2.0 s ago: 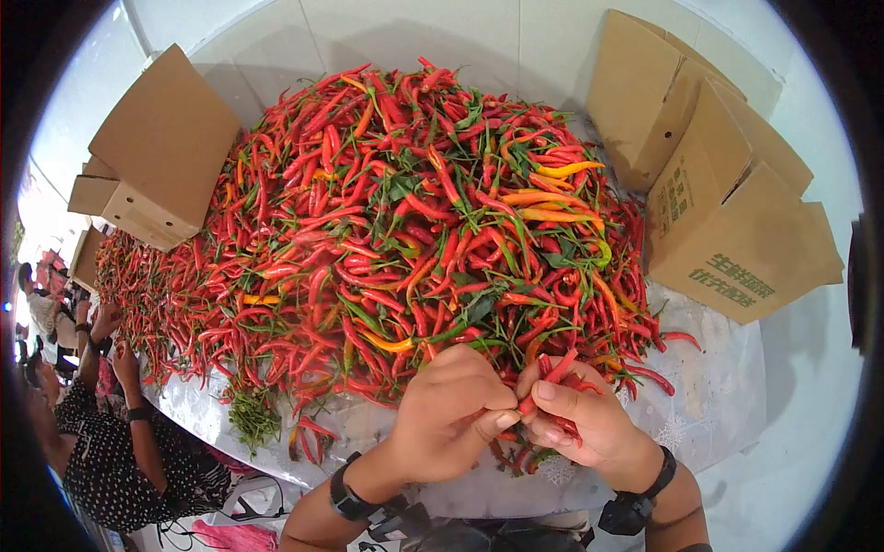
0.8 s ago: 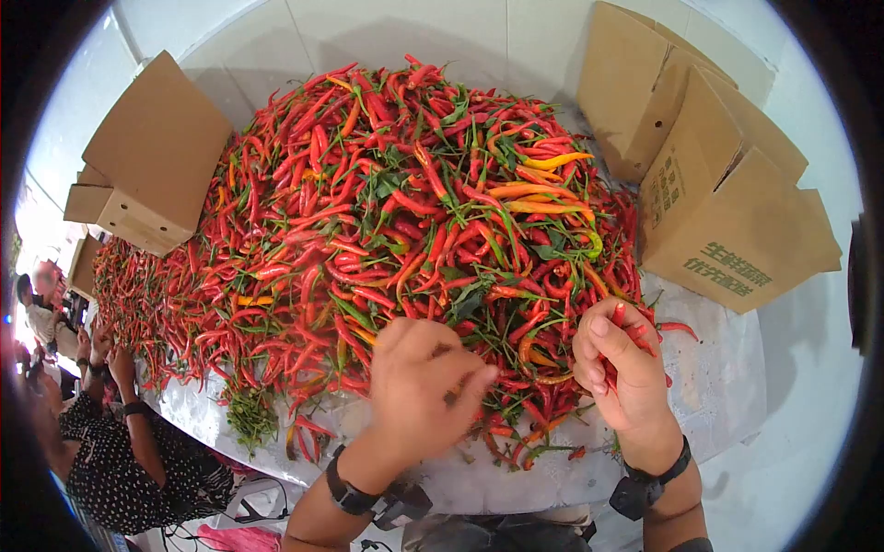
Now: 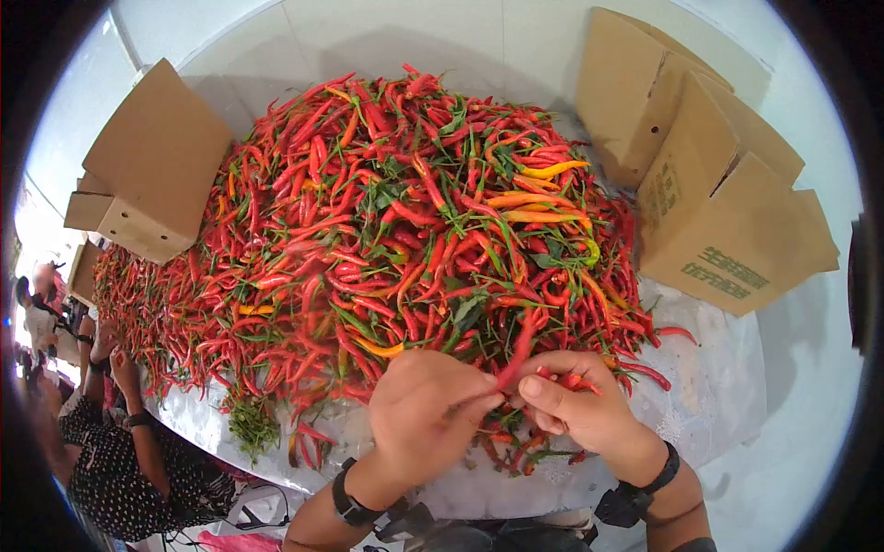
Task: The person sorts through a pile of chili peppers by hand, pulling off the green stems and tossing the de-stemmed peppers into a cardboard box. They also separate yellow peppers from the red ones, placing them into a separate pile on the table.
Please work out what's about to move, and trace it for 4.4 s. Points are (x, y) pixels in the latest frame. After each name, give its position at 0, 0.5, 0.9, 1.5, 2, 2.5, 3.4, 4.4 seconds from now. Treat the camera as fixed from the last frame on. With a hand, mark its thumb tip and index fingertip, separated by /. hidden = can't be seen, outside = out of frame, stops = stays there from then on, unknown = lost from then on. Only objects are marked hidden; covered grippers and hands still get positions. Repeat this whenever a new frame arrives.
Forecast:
bunch of red chili peppers: (569, 384) (578, 389) (573, 387) (639, 346) hidden hidden hidden hidden
slender red chili pepper: (519, 352) (538, 372) (548, 366) (631, 312) hidden hidden hidden hidden
left hand: (494, 395)/(488, 383) (506, 397)/(489, 385) (514, 416)/(495, 403) (496, 425)/(487, 418) (482, 410)/(490, 399) (493, 395)/(488, 390) (513, 398)/(498, 372) (520, 414)/(516, 395)
right hand: (522, 385)/(508, 388) (522, 394)/(523, 375) (523, 393)/(511, 394) (616, 322)/(602, 338) unknown

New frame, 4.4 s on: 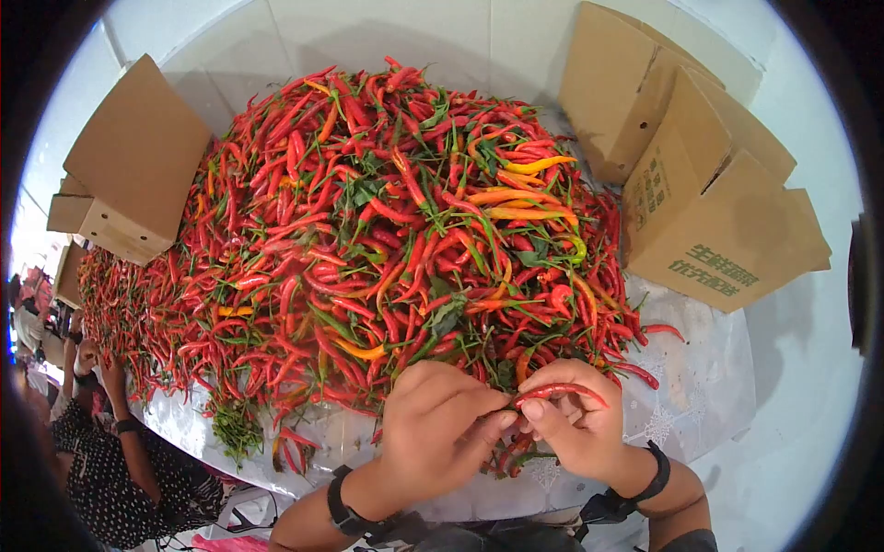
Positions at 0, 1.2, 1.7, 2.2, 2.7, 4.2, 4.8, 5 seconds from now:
arched red chili pepper: (559, 391) (550, 388) (621, 324) (558, 449) hidden (573, 461) hidden hidden
curled red chili pepper: (561, 297) (561, 297) (561, 297) (522, 363) (503, 428) (513, 389) (514, 394) (514, 396)
left hand: (505, 418)/(500, 399) (500, 428)/(491, 420) (494, 427)/(486, 426) (501, 403)/(504, 391) (487, 402)/(488, 387) (509, 416)/(498, 397) (514, 430)/(502, 410) (504, 417)/(493, 406)
right hand: (524, 412)/(523, 387) (522, 411)/(505, 407) (572, 329)/(578, 315) (520, 405)/(523, 386) (523, 396)/(520, 382) (523, 410)/(517, 394) (514, 431)/(505, 398) (517, 418)/(520, 383)

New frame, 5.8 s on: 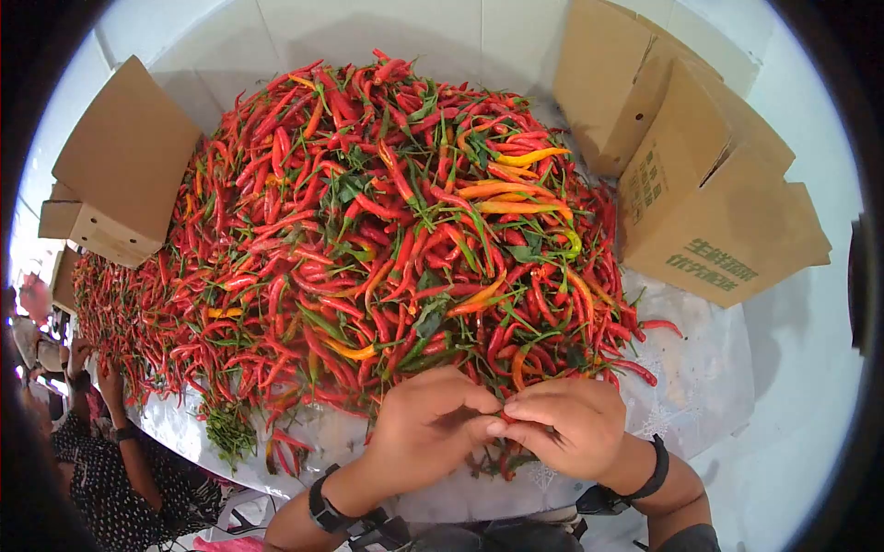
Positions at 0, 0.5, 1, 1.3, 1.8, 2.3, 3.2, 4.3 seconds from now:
arched red chili pepper: hidden hidden hidden (792, 325) (794, 177) hidden hidden hidden
curled red chili pepper: (508, 411) (503, 432) (514, 435) (819, 236) (770, 123) hidden hidden hidden
long curved red chili pepper: (660, 324) (660, 324) (660, 324) (660, 324) (660, 324) (653, 327) (523, 399) (518, 425)
left hand: (504, 424)/(494, 411) (494, 439)/(490, 430) (502, 454)/(496, 455) (509, 470)/(503, 466) (505, 478)/(507, 473) (520, 480)/(514, 468) (495, 420)/(485, 398) (499, 442)/(492, 437)
right hand: (498, 429)/(511, 404) (502, 450)/(505, 424) (520, 448)/(521, 424) (831, 226)/(824, 207) (783, 104)/(777, 94) (661, 336)/(663, 323) (507, 411)/(519, 391) (521, 446)/(517, 426)

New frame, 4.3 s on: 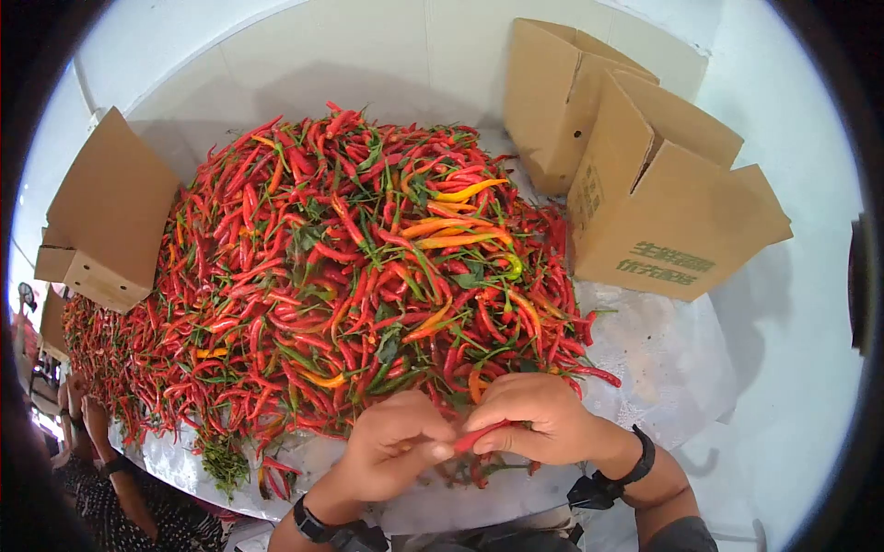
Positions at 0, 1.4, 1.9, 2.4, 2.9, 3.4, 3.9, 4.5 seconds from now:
long curved red chili pepper: (481, 435) (556, 322) (499, 414) (489, 443) (496, 453) (528, 367) (533, 375) (539, 388)
curved orange chili pepper: (475, 382) (475, 382) (475, 382) (475, 382) (475, 382) (475, 382) (507, 344) (482, 404)
left hand: (454, 447)/(449, 444) (460, 445)/(453, 437) (450, 423)/(439, 400) (462, 449)/(451, 440) (463, 469)/(451, 469) (449, 431)/(437, 435) (417, 403)/(407, 402) (448, 420)/(436, 404)
right hand: (477, 450)/(470, 432) (523, 317)/(530, 299) (468, 439)/(467, 419) (467, 459)/(470, 437) (481, 476)/(474, 458) (503, 376)/(511, 363) (505, 376)/(517, 359) (496, 396)/(483, 410)

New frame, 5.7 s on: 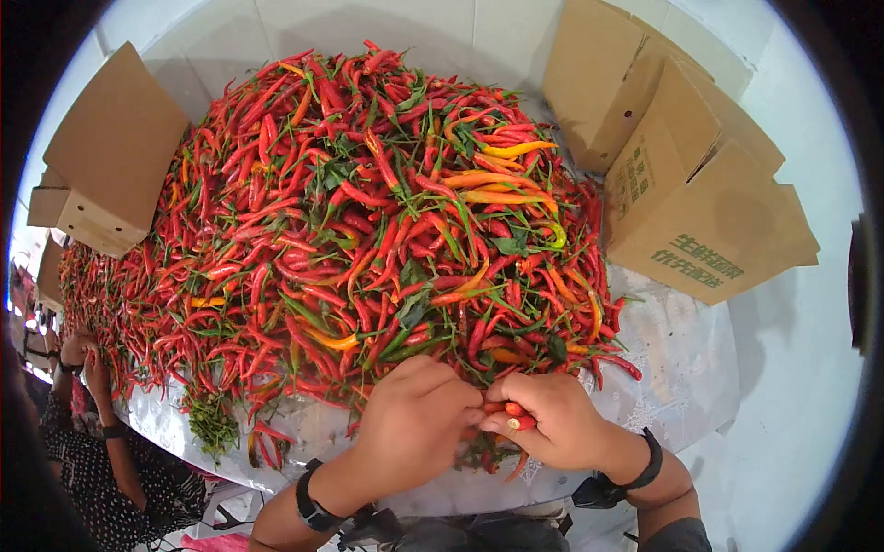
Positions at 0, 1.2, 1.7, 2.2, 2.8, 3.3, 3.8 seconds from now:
long curved red chili pepper: (522, 422) (517, 404) (556, 383) (533, 425) (568, 425) (584, 345) (563, 372)
curved orange chili pepper: (500, 408) hidden (562, 378) (532, 414) (563, 424) (587, 388) hidden
thin red chili pepper: hidden hidden (516, 427) (498, 422) (554, 468) (556, 347) (544, 367)
left hand: (473, 413)/(474, 405) (465, 404)/(457, 396) (471, 398)/(460, 387) (488, 430)/(483, 418) (471, 465)/(467, 451) (477, 363)/(464, 358) (500, 409)/(489, 397)
right hand: (482, 426)/(494, 403) (506, 409)/(512, 383) (515, 402)/(514, 381) (496, 449)/(500, 415) (527, 452)/(520, 431) (548, 351)/(534, 357) (509, 393)/(501, 379)

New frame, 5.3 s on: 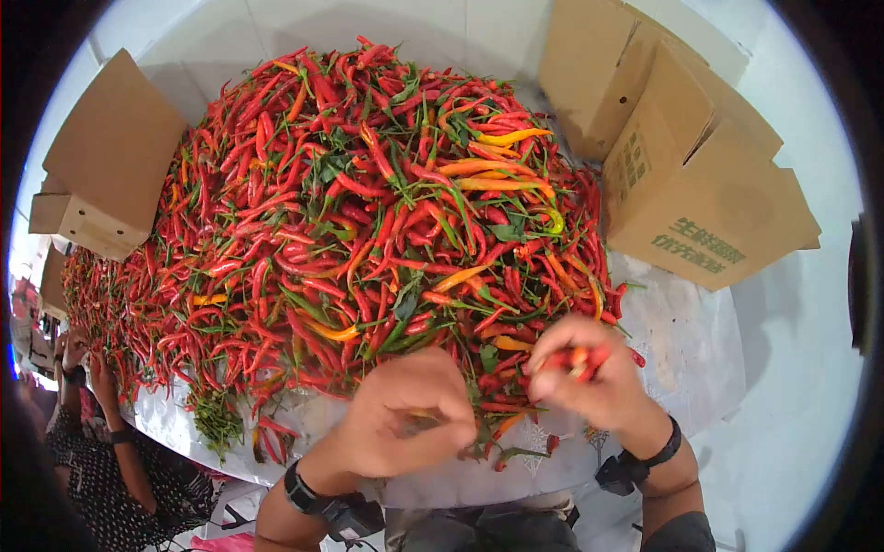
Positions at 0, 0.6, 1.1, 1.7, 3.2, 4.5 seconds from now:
long curved red chili pepper: (591, 363) (514, 399) (609, 306) (595, 317) (556, 380) (605, 321)
curved orange chili pepper: hidden hidden (608, 374) (592, 383) (569, 432) (587, 387)
thin red chili pepper: (557, 362) (571, 325) (582, 295) (575, 307) (528, 389) (585, 314)
plump red chili pepper: hidden hidden hidden (442, 372) (506, 420) (585, 334)
left hand: (475, 438)/(471, 438) (458, 387)/(449, 390) (449, 399)/(448, 386) (436, 382)/(431, 354) (479, 421)/(472, 412) (461, 396)/(461, 378)
right hand: (532, 386)/(534, 369) (516, 389)/(497, 368) (584, 294)/(568, 298) (569, 314)/(552, 319) (510, 407)/(491, 402) (556, 339)/(560, 330)

